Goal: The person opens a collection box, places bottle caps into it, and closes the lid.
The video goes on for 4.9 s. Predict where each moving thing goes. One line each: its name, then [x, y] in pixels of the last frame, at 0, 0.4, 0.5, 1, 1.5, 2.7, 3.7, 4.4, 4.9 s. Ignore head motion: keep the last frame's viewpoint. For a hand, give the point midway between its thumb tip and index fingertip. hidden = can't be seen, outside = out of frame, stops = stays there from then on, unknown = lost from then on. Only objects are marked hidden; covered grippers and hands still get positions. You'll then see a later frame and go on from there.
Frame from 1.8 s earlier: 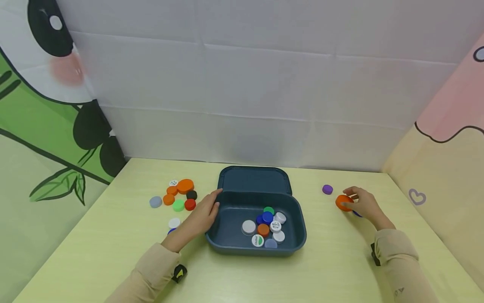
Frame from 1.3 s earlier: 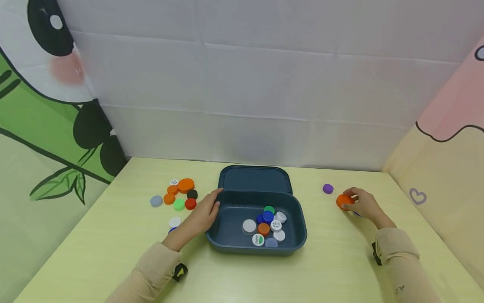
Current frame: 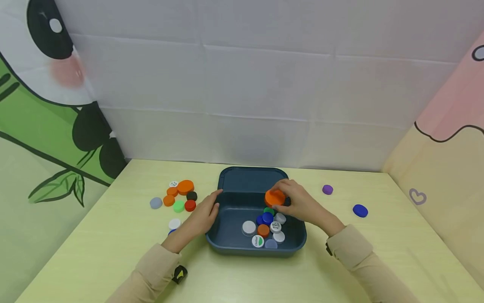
large orange bottle cap: [275, 198] [254, 208] [252, 210] stops
right hand: [266, 200] [246, 211] [243, 213] [241, 218] [242, 213] [315, 186] [350, 203] [350, 207] [350, 207]

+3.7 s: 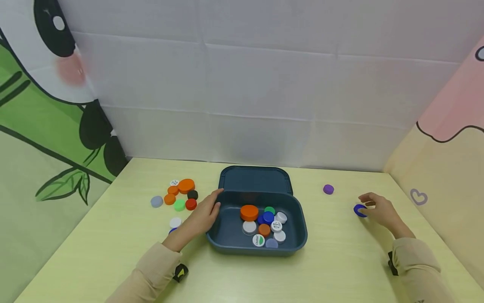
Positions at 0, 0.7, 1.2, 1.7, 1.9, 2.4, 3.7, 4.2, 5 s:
wide blue bottle cap: [361, 210] [360, 210] [359, 210] [345, 199] [332, 196] [294, 203] [256, 229] [261, 220] [261, 220]
right hand: [350, 204] [351, 208] [350, 208] [335, 198] [323, 196] [284, 205] [247, 231] [255, 211] [291, 176]

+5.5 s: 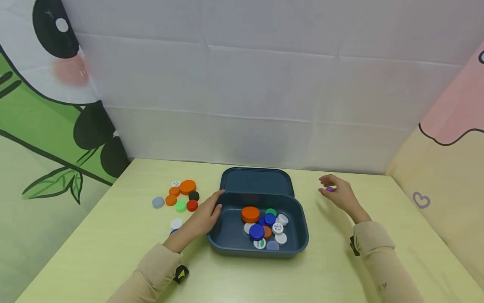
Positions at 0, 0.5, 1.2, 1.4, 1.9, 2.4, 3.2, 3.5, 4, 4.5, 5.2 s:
purple bottle cap: [330, 190] [329, 192] [330, 191] [329, 191] [330, 191] [317, 191] [277, 228] [273, 237] stops
right hand: [313, 184] [321, 185] [320, 188] [320, 188] [320, 188] [307, 190] [268, 231] [264, 239] [263, 238] [274, 214] [289, 203]

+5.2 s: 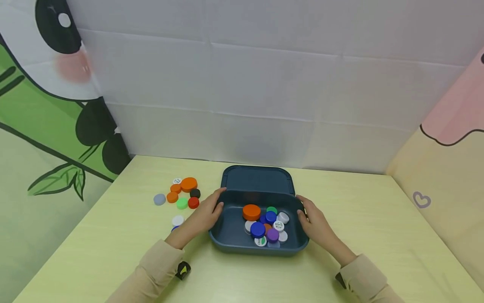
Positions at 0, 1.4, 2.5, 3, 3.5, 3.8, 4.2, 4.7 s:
blue bottle cap: [175, 228] [175, 228] [177, 232] [180, 226] [205, 206] [225, 209] [236, 221] [237, 229]

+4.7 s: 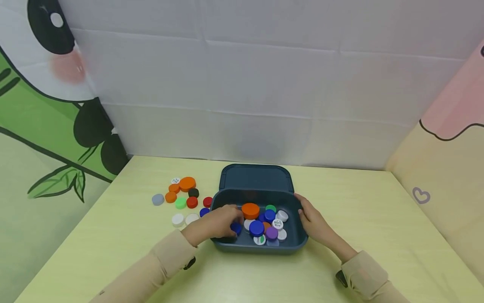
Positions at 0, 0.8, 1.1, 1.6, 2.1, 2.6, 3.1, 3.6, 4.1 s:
white bottle cap: [178, 220] hidden hidden hidden [178, 218] [179, 211] [204, 199] [230, 206] [232, 210]
left hand: [233, 231] [216, 203] [199, 203] [182, 211] [178, 217] [180, 211] [204, 199] [229, 206] [231, 211]

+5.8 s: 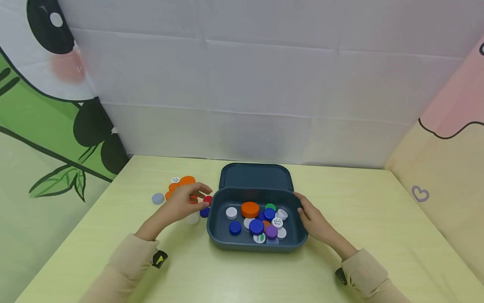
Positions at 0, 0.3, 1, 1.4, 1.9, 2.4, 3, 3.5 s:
off-white bottle cap: [192, 219] [192, 219] [193, 218] [193, 218] [195, 205] [221, 200] [234, 217] [235, 218]
left hand: [204, 199] [194, 207] [192, 216] [191, 219] [193, 206] [218, 200] [233, 217] [234, 218]

